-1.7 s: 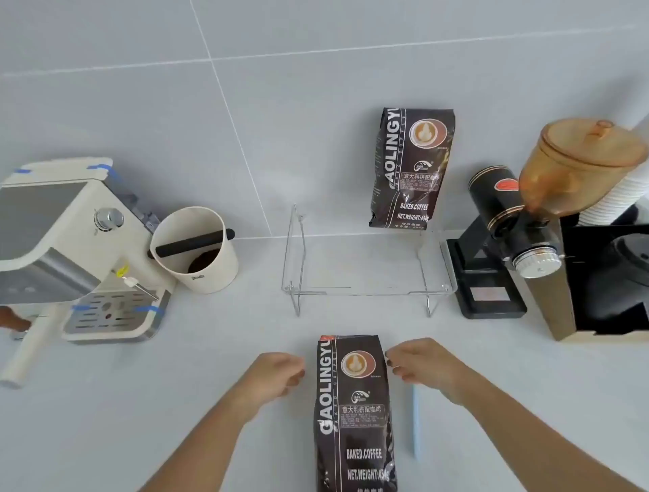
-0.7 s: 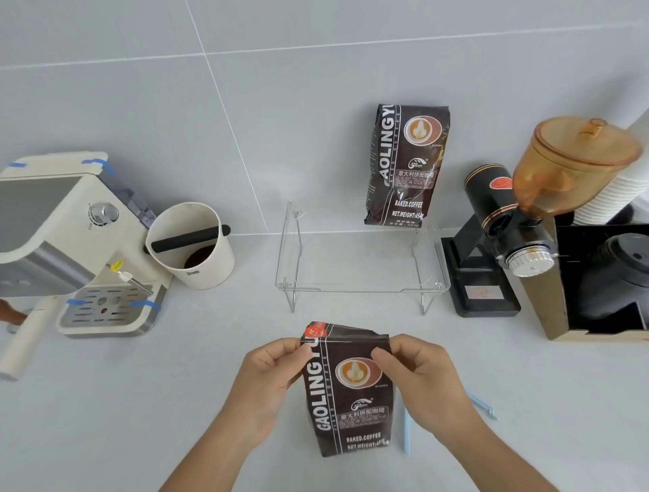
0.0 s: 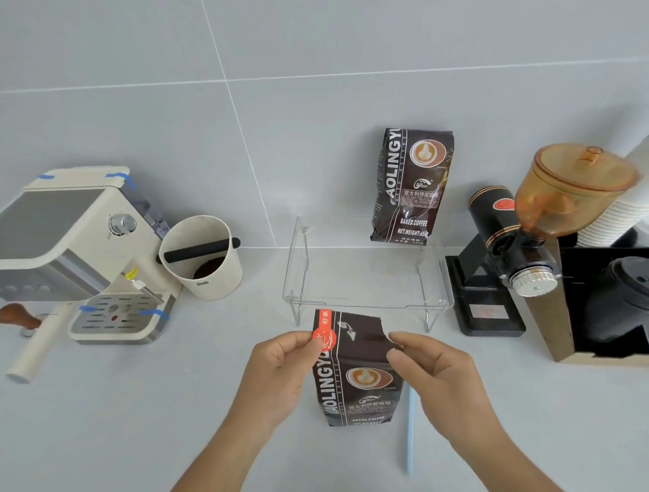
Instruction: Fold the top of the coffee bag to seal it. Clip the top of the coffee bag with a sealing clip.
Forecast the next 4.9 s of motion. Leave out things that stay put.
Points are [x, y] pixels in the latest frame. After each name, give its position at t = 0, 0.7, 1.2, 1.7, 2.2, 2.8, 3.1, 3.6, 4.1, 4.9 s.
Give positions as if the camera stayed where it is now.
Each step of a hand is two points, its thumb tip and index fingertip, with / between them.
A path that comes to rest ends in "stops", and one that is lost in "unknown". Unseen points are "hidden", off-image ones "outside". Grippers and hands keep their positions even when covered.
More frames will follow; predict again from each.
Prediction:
dark brown coffee bag: [357, 373] [362, 374] [356, 382] [357, 386] [356, 385] [357, 388] [356, 390] [356, 398] [360, 398] [361, 398]
light blue sealing clip: [412, 418] [412, 418] [412, 418] [412, 418] [412, 418] [412, 418] [412, 418] [412, 418] [412, 418] [427, 406]
left hand: [321, 340]/[334, 343] [321, 342]/[323, 329] [329, 345]/[333, 311] [327, 342]/[336, 350] [329, 352]/[333, 340] [334, 367]/[337, 345] [332, 371]/[335, 349] [327, 378]/[334, 357] [325, 369]/[336, 366] [326, 374]/[333, 371]
right hand: [388, 355]/[383, 340] [385, 338]/[378, 324] [363, 357]/[356, 329] [370, 345]/[366, 359] [367, 339]/[360, 337] [370, 367]/[358, 347] [368, 362]/[356, 353] [370, 368]/[361, 357] [382, 363]/[375, 363] [470, 411]/[464, 409]

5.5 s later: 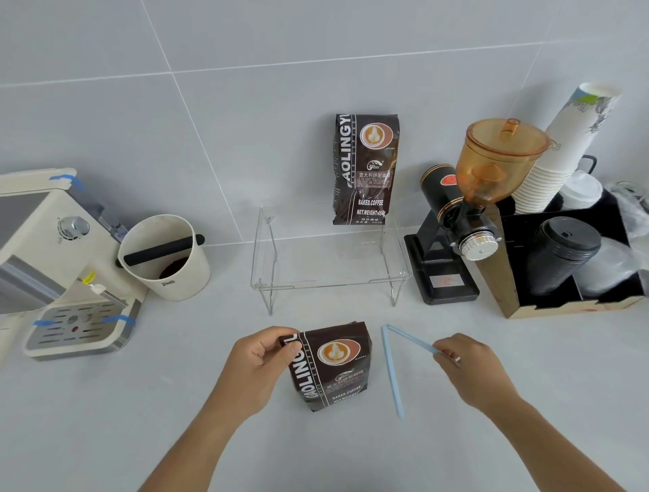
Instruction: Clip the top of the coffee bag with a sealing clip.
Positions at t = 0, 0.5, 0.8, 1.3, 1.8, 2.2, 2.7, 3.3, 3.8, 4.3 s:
dark brown coffee bag: [331, 365] [330, 359] [334, 354] [331, 350] [331, 350] [330, 349] [329, 352] [334, 356] stops
light blue sealing clip: [406, 357] [398, 315] [360, 312] [323, 323] [326, 323] [326, 322] [330, 317] [342, 320] [339, 322] [334, 324]
left hand: [295, 346]/[304, 340] [294, 335]/[300, 328] [301, 327]/[308, 319] [294, 322]/[308, 318] [290, 329]/[298, 303] [290, 325]/[300, 300] [295, 329]/[302, 305] [340, 321]/[342, 311] [337, 319]/[337, 319] [311, 337]/[313, 321]
right hand: [439, 356]/[435, 360] [426, 312]/[415, 305] [384, 305]/[370, 295] [347, 299]/[335, 290] [343, 298]/[333, 297] [356, 361]/[340, 284] [363, 320]/[347, 289] [366, 324]/[356, 298] [365, 319]/[360, 316] [373, 326]/[362, 319]

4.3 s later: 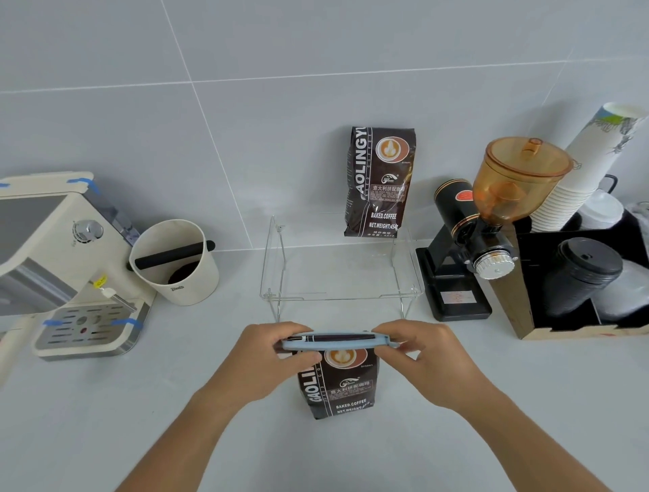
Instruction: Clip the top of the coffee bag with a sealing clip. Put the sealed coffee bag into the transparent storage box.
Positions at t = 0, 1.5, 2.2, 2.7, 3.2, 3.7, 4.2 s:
dark brown coffee bag: [339, 376] [319, 304] [290, 156] [294, 187] [298, 189] stops
light blue sealing clip: [340, 342] [324, 250] [288, 93] [294, 143] [299, 143] [298, 136] [298, 135]
left hand: [316, 355]/[318, 338] [290, 339]/[289, 304] [265, 183]/[263, 154] [274, 201]/[273, 181] [281, 202]/[277, 180] [282, 199]/[277, 179] [280, 196]/[279, 178]
right hand: [381, 347]/[369, 338] [359, 323]/[347, 297] [321, 174]/[324, 157] [319, 199]/[319, 186] [321, 207]/[319, 188] [320, 201]/[320, 172] [319, 195]/[316, 169]

